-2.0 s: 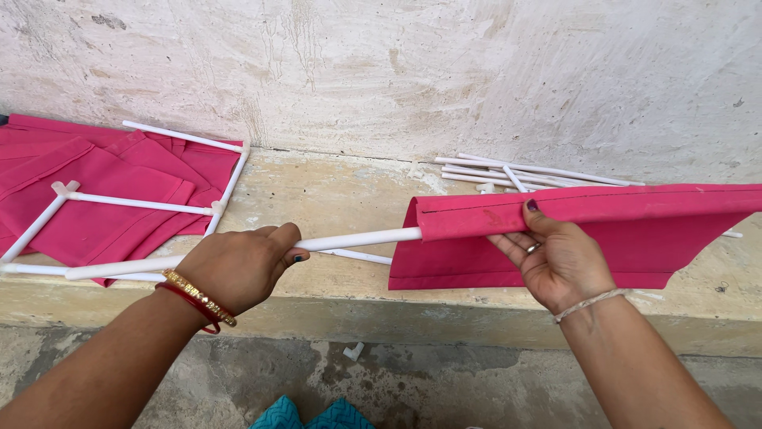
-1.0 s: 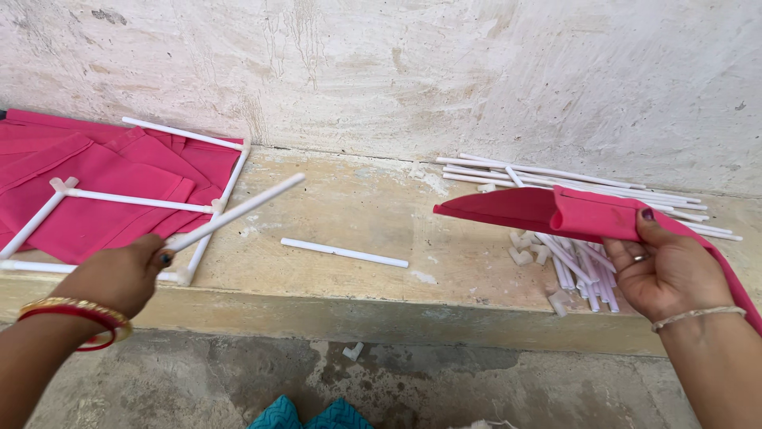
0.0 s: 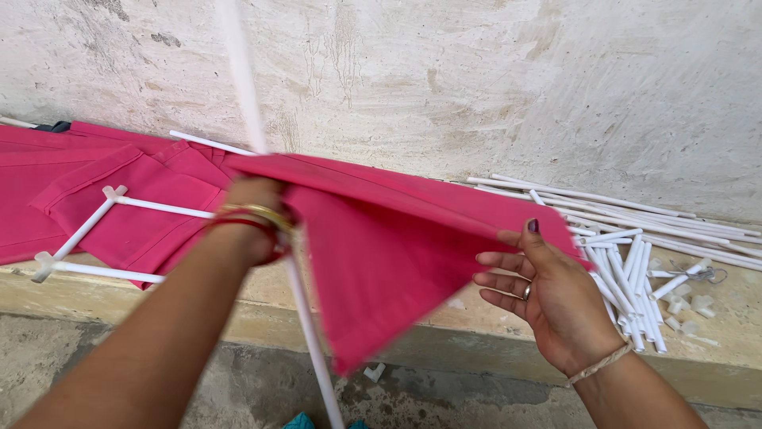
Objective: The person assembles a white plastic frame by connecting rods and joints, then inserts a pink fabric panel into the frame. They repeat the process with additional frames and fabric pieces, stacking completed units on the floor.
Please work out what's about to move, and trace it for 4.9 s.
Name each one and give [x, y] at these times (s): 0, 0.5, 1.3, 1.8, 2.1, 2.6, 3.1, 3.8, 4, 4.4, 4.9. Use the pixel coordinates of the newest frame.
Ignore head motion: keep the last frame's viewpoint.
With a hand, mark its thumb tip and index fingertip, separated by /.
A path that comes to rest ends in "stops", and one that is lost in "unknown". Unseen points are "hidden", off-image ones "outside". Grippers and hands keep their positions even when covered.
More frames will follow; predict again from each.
pink fabric panel: [381, 238] [134, 209] [223, 220] [223, 220] [223, 220] [223, 220] [215, 233] [114, 149] [112, 82] [185, 141] [185, 141]
long white rod: [274, 203] [104, 292] [346, 210] [512, 280] [469, 239] [576, 230] stops
white plastic rod frame: [196, 212] [196, 212] [196, 212] [196, 212] [196, 212] [196, 212] [196, 212] [196, 212] [196, 212] [196, 212] [244, 213]
left hand: [269, 184]/[282, 195] [78, 247]/[48, 245] [341, 223]/[345, 211] [433, 283]/[426, 284] [426, 254]/[444, 238] [481, 193]/[507, 171] [211, 337]/[224, 317] [110, 202]/[65, 149] [78, 141]/[35, 75] [68, 210]/[66, 172] [181, 296]/[196, 285]
right hand: [531, 222]/[497, 241] [498, 219]/[470, 246] [477, 254]/[467, 263] [706, 281]/[693, 280] [678, 281]/[667, 277] [627, 263]/[615, 260] [522, 239]/[513, 239] [423, 248]/[419, 246] [424, 252]/[419, 251] [427, 259]/[424, 257] [428, 252]/[423, 250]

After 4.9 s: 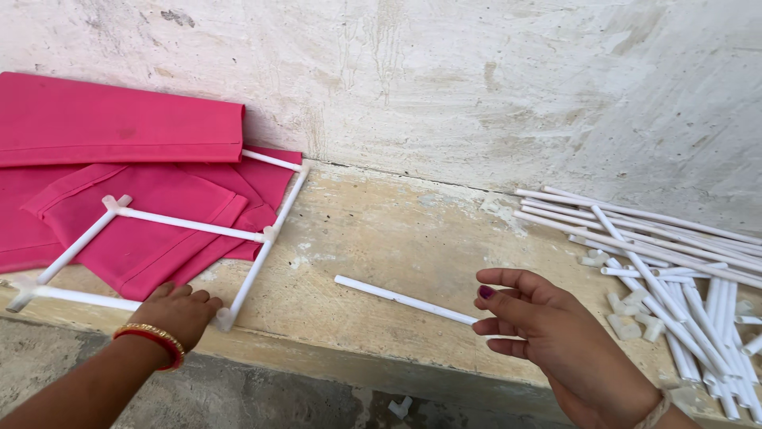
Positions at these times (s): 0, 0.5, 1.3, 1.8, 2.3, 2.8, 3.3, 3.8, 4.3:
white plastic rod frame: [269, 236] [262, 145] [581, 372] outside outside outside outside outside outside
short white rod: [119, 303] hidden hidden outside outside outside [554, 348] outside outside
translucent corner connector: [24, 293] hidden hidden outside outside [373, 406] [408, 340] [435, 289] [567, 323]
translucent corner connector: [223, 318] outside [526, 264] [615, 359] [624, 349] [628, 392] [716, 354] outside hidden
short white rod: [75, 248] outside outside outside outside outside [414, 423] [409, 358] [530, 352]
translucent T connector: [117, 206] [70, 181] outside outside outside outside [402, 412] [325, 408] hidden
short white rod: [190, 224] [158, 170] outside outside outside outside outside outside outside
left hand: [197, 319]/[214, 304] [45, 30]/[52, 28] [534, 298]/[508, 296] [601, 373]/[577, 358] [617, 369]/[575, 375] [586, 416]/[546, 427] [417, 323]/[422, 286] [439, 301]/[450, 289] [548, 326]/[550, 302]
right hand: [494, 295]/[483, 288] [566, 309]/[547, 304] [613, 400]/[602, 356] [612, 332]/[556, 323] [611, 324]/[587, 328] [627, 357]/[610, 360] [739, 315]/[731, 330] [670, 336]/[645, 325] [534, 346]/[514, 346]

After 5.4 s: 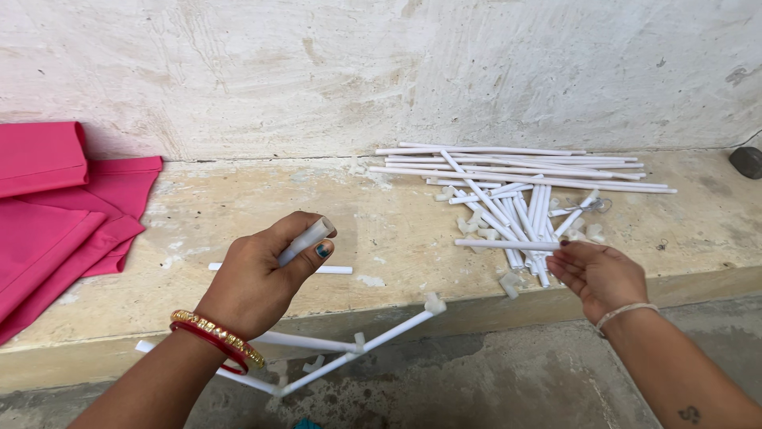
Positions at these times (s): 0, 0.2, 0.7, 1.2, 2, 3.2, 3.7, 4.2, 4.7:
white plastic rod frame: [358, 346] [393, 328] [407, 334] [397, 340] outside outside [61, 424] [340, 365] [397, 323]
short white rod: [514, 245] [490, 244] [470, 223] [431, 247] stops
translucent corner connector: [319, 231] [353, 228] [381, 236] [395, 252] [374, 276] [378, 273] [405, 281] [501, 259] hidden
translucent corner connector: [435, 305] [463, 289] [474, 299] [466, 295] outside outside [409, 387] [418, 326] [467, 283]
short white rod: [289, 254] [326, 249] [354, 255] [365, 272] [270, 319] [282, 315] [299, 307] [302, 268] [317, 252]
translucent T connector: hidden hidden hidden hidden [173, 352] [170, 342] [201, 320] [226, 304] [190, 330]
short white rod: [298, 341] [337, 326] [356, 329] [356, 343] [229, 422] outside [213, 361] [309, 352] [346, 317]
left hand: [334, 245]/[329, 236] [366, 244]/[364, 231] [387, 253]/[385, 235] [394, 272]/[370, 252] [379, 298]/[358, 311] [388, 317]/[353, 321] [436, 334]/[358, 330] [362, 243]/[341, 250] [358, 239]/[330, 249]
right hand: [571, 244]/[564, 246] [543, 258]/[535, 260] [498, 246]/[490, 249] [438, 213]/[423, 225] [382, 248]/[389, 282] [372, 279]/[371, 285] [403, 285]/[395, 288] [505, 239]/[499, 242] [451, 209]/[445, 207]

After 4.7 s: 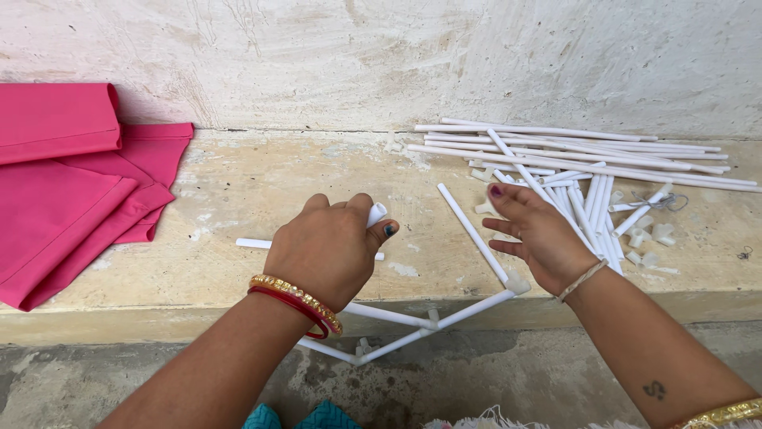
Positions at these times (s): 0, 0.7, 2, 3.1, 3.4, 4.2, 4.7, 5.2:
white plastic rod frame: [431, 323] [406, 258] [545, 346] [497, 383] [586, 352] [629, 388] [628, 238] [755, 320]
translucent corner connector: [517, 285] [446, 113] [384, 289] [398, 271] [380, 264] [366, 315] [181, 265] hidden
short white rod: [345, 238] [91, 273] hidden [211, 377] hidden hidden hidden hidden
translucent T connector: [205, 319] [119, 383] hidden [285, 427] [401, 404] [432, 414] [506, 346] [557, 299]
short white rod: [375, 312] [270, 314] hidden [388, 408] [448, 387] hidden hidden [648, 313]
left hand: [392, 226]/[359, 236] [95, 167]/[125, 235] [394, 262]/[395, 271] [419, 245]/[411, 248] [390, 234]/[396, 262] [392, 281]/[401, 304] [202, 249]/[230, 258] [366, 290]/[341, 291]
right hand: [497, 195]/[489, 192] [479, 235]/[501, 202] [397, 314]/[403, 296] [420, 297]/[428, 327] [412, 299]/[436, 298] [430, 356]/[463, 351] [606, 261]/[622, 276] [672, 214]/[697, 245]

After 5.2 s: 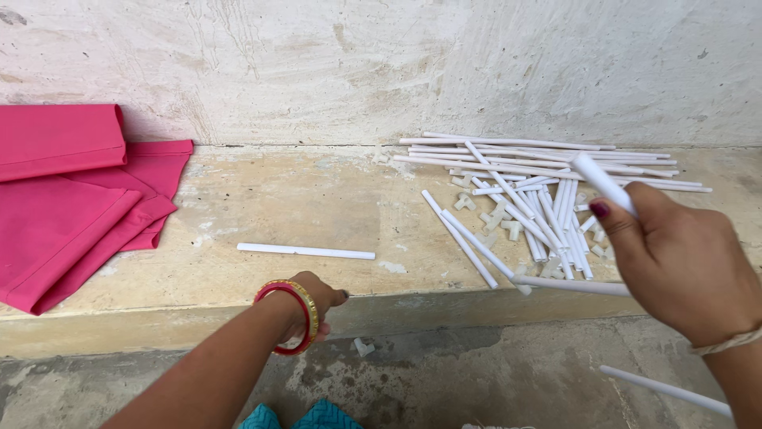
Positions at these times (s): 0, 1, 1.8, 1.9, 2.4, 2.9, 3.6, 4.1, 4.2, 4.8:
white plastic rod frame: [667, 286] [595, 285] outside [355, 8] outside outside [525, 16] [513, 48] [509, 41] [202, 181]
short white rod: hidden [240, 276] [256, 330] [247, 327] [265, 330] [282, 332] [317, 250] [327, 235] [329, 225] [332, 178]
translucent T connector: [518, 281] [338, 344] hidden hidden hidden [412, 293] [535, 258] [544, 268] [545, 269] [483, 269]
short white rod: [589, 287] [458, 315] [387, 137] [381, 154] [325, 129] [382, 113] [534, 133] [528, 146] [525, 144] [378, 259]
left hand: [353, 285]/[330, 289] [335, 358]/[335, 329] [379, 317]/[371, 302] [386, 310]/[369, 310] [400, 310]/[383, 344] [417, 306]/[387, 318] [329, 265]/[345, 256] [334, 244]/[342, 223] [338, 239]/[341, 213] [414, 305]/[402, 257]
right hand: [602, 205]/[624, 230] [581, 177]/[563, 207] [371, 249]/[388, 275] [375, 240]/[392, 270] [363, 258]/[376, 273] [395, 237]/[413, 255] [521, 208]/[528, 252] [517, 217]/[527, 256] [515, 218]/[526, 256] [460, 322]/[473, 314]

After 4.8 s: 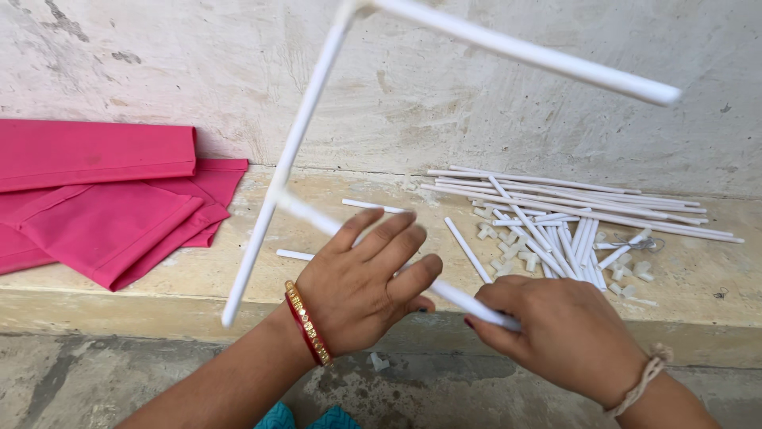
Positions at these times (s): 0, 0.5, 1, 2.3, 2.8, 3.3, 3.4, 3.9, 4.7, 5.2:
white plastic rod frame: [277, 194] [147, 279] [189, 306] [211, 233] [286, 175] [437, 257] [449, 267] [484, 263] [477, 260] [549, 252]
translucent T connector: [490, 280] [440, 272] [440, 272] [439, 229] [350, 251] stops
short white rod: [405, 268] [303, 282] [325, 284] [313, 258] [331, 272] [390, 322] [389, 328] [343, 282] [338, 265] [242, 266]
left hand: [431, 302]/[424, 265] [347, 295]/[320, 286] [369, 270]/[317, 316] [321, 266]/[313, 261] [335, 287]/[342, 281] [361, 380]/[368, 365] [364, 369]/[372, 356] [408, 287]/[399, 265] [401, 275]/[386, 273] [277, 272]/[288, 264]
right hand: [471, 327]/[484, 324] [420, 268]/[416, 260] [410, 264]/[430, 269] [475, 232]/[489, 208] [433, 250]/[430, 239] [437, 269]/[429, 236] [445, 258]/[434, 247] [474, 223]/[467, 246] [456, 224]/[460, 245] [516, 210]/[518, 228]

